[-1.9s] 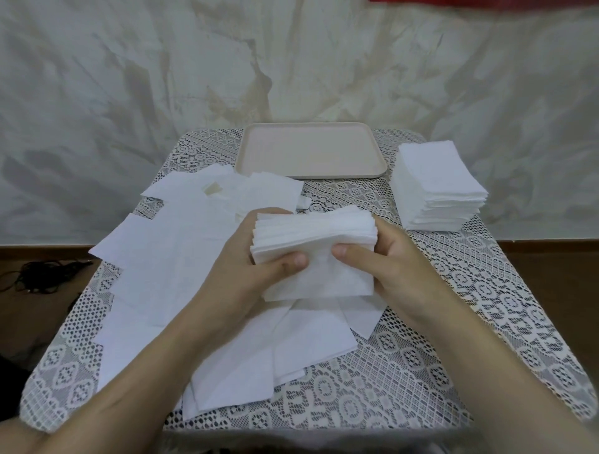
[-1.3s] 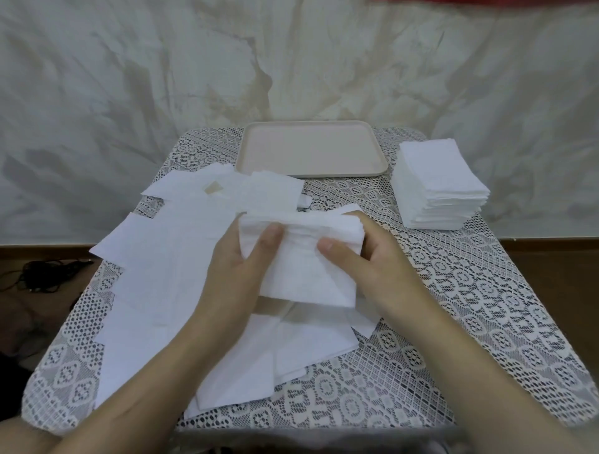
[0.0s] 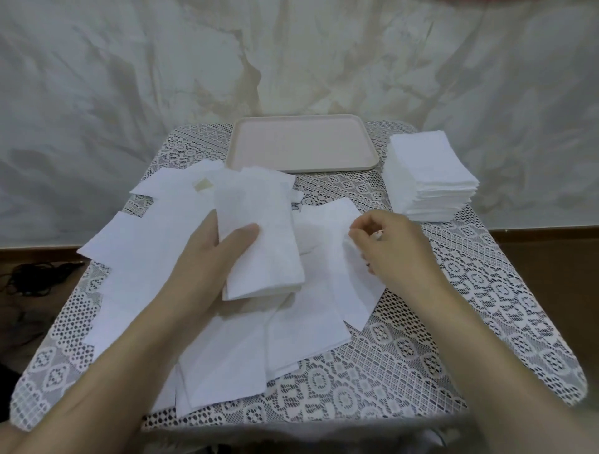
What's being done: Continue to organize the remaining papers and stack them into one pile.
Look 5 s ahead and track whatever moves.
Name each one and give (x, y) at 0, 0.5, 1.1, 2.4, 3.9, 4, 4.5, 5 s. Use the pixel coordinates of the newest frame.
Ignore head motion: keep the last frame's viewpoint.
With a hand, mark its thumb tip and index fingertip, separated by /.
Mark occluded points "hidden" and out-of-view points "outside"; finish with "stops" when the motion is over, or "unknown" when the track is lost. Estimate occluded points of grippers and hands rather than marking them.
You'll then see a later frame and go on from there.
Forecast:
small stack of white paper napkins: (259, 242) (257, 249) (257, 248) (254, 247) (237, 241) (237, 241) (255, 248) (272, 253)
folded white paper napkins: (330, 227) (338, 227) (343, 221) (326, 241) (314, 253) (319, 247) (312, 225) (284, 241)
left hand: (251, 226)/(255, 210) (248, 231)/(252, 215) (246, 231)/(251, 215) (242, 232)/(249, 212) (232, 227)/(236, 214) (231, 225)/(236, 213) (245, 224)/(259, 210) (253, 229)/(266, 213)
right hand: (354, 231)/(350, 233) (355, 224)/(361, 225) (364, 212)/(360, 221) (336, 235)/(340, 239) (325, 248)/(352, 252) (330, 237)/(345, 243) (336, 216)/(330, 221) (310, 223)/(310, 229)

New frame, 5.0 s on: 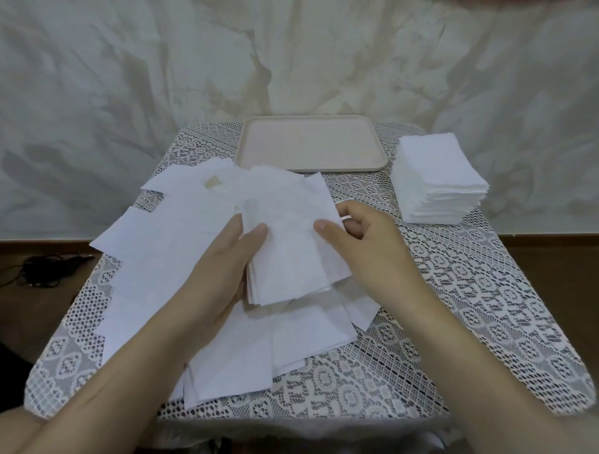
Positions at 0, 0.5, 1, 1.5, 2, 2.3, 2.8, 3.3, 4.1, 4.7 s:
small stack of white paper napkins: (281, 251) (284, 249) (287, 250) (230, 223) (195, 229) (200, 232) (237, 229) (253, 237) (247, 234) (242, 235)
folded white paper napkins: (299, 237) (286, 247) hidden hidden hidden hidden hidden hidden hidden hidden
folded white paper napkins: hidden hidden hidden hidden hidden hidden (307, 245) (341, 241) (357, 218) (343, 245)
left hand: (263, 227)/(276, 211) (263, 224)/(277, 211) (275, 237)/(282, 221) (218, 211)/(224, 204) (186, 216)/(191, 204) (191, 217)/(196, 209) (224, 214)/(230, 207) (241, 222)/(251, 219) (236, 222)/(246, 210) (230, 221)/(239, 209)
right hand: (320, 222)/(319, 228) (309, 235)/(319, 245) (301, 239)/(306, 243) (287, 273)/(287, 258) (254, 262)/(262, 231) (252, 257)/(259, 235) (292, 233)/(296, 227) (338, 245)/(346, 222) (366, 210)/(361, 220) (340, 260)/(344, 261)

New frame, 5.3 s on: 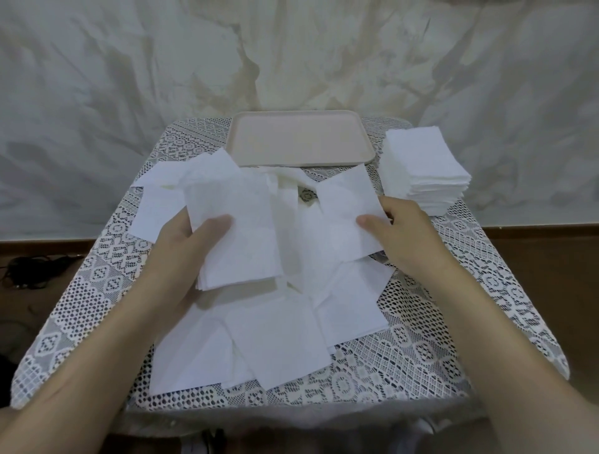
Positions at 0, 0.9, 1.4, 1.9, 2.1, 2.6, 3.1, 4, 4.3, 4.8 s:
small stack of white paper napkins: (235, 230) (238, 232) (240, 230) (239, 231) (240, 230) (231, 226) (211, 215) (220, 219) stops
folded white paper napkins: (351, 214) (357, 217) (354, 245) (339, 254) (344, 260) (317, 300) (320, 263) (370, 235) (385, 223) (339, 255)
left hand: (225, 217)/(234, 206) (228, 217)/(238, 205) (230, 217)/(240, 206) (228, 218)/(239, 206) (229, 217)/(241, 207) (219, 213)/(229, 201) (203, 203)/(211, 193) (208, 207)/(215, 196) (211, 206)/(218, 196) (214, 208)/(223, 197)
right hand: (362, 214)/(361, 222) (370, 211)/(363, 208) (375, 213)/(395, 236) (325, 254)/(330, 239) (341, 248)/(355, 253) (298, 293)/(312, 289) (321, 251)/(318, 244) (367, 208)/(361, 213) (389, 199)/(377, 194) (330, 236)/(330, 230)

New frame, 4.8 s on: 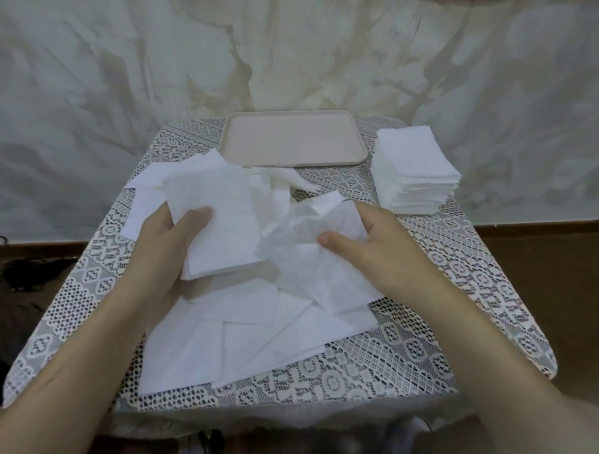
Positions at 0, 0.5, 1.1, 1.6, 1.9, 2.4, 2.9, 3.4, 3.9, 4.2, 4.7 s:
small stack of white paper napkins: (216, 222) (215, 219) (237, 231) (248, 236) (250, 240) (253, 242) (261, 240) (261, 241) (278, 245) (270, 238) (260, 241)
folded white paper napkins: (329, 255) (346, 255) (335, 247) (341, 204) (301, 241) (292, 242) (290, 245) (283, 243) (282, 244) hidden hidden
left hand: (206, 209)/(215, 198) (203, 206)/(212, 199) (222, 216)/(235, 204) (224, 216)/(241, 207) (232, 211)/(249, 205) (238, 222)/(254, 208) (243, 217)/(257, 204) (244, 225)/(256, 210) (257, 234)/(270, 212) (246, 226)/(260, 206) (248, 214)/(253, 194)
right hand: (321, 235)/(321, 230) (340, 234)/(340, 230) (333, 232)/(334, 230) (345, 194)/(342, 186) (305, 218)/(305, 215) (298, 216)/(298, 215) (296, 218)/(293, 219) (308, 212)/(306, 214) (294, 207)/(306, 210) (291, 209)/(289, 205) (279, 225)/(275, 217)

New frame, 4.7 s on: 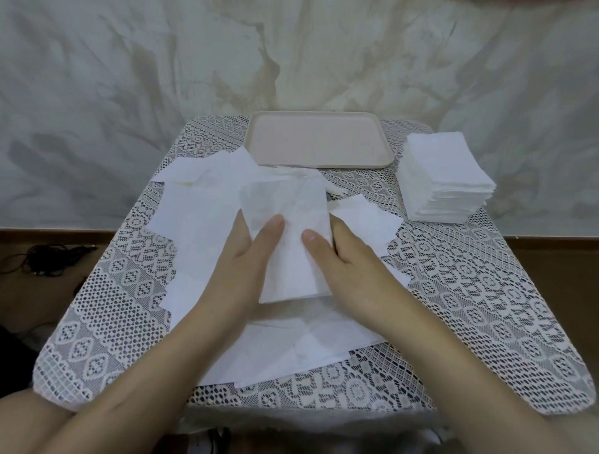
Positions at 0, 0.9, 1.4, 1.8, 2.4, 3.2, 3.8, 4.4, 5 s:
small stack of white paper napkins: (288, 242) (269, 237) (267, 235) (270, 235) (273, 238) (273, 239) (272, 240) (265, 230) (265, 232)
folded white paper napkins: hidden hidden (328, 289) (346, 269) (352, 249) (367, 274) (359, 253) (369, 237) (354, 262)
left hand: (278, 214)/(283, 194) (264, 231)/(270, 218) (264, 227)/(273, 219) (268, 226)/(277, 216) (270, 229)/(278, 219) (270, 229)/(278, 220) (269, 231)/(276, 220) (261, 219)/(268, 210) (259, 218)/(270, 208)
right hand: (309, 226)/(303, 218) (328, 256)/(327, 255) (317, 289)/(334, 290) (339, 257)/(341, 251) (346, 243)/(358, 242) (350, 257)/(362, 264) (358, 239)/(369, 238) (385, 213)/(382, 221) (354, 225)/(368, 230)

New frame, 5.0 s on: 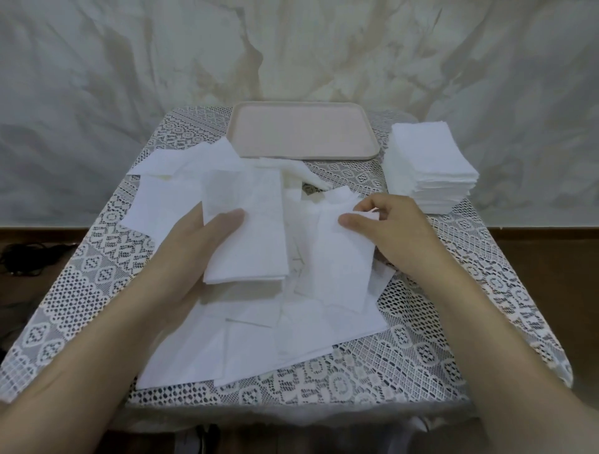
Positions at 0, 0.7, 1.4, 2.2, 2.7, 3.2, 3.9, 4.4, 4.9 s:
small stack of white paper napkins: (245, 226) (246, 225) (256, 235) (266, 237) (288, 245) (280, 241) (249, 225) stops
folded white paper napkins: (338, 255) (339, 245) (319, 234) (309, 235) (294, 244) hidden hidden hidden hidden
single folded white paper napkin: hidden hidden hidden hidden hidden hidden (326, 229) (324, 230) (349, 247)
left hand: (238, 211)/(250, 201) (237, 211)/(249, 196) (250, 207)/(263, 194) (255, 216)/(274, 208) (275, 223)/(284, 207) (262, 216)/(272, 209) (240, 216)/(250, 198) stops
right hand: (338, 217)/(352, 222) (332, 234)/(348, 227) (325, 212)/(326, 204) (320, 209)/(323, 213) (290, 218)/(292, 218) (301, 220)/(304, 234) (324, 229)/(331, 219) (331, 221)/(329, 209) (354, 238)/(371, 246)

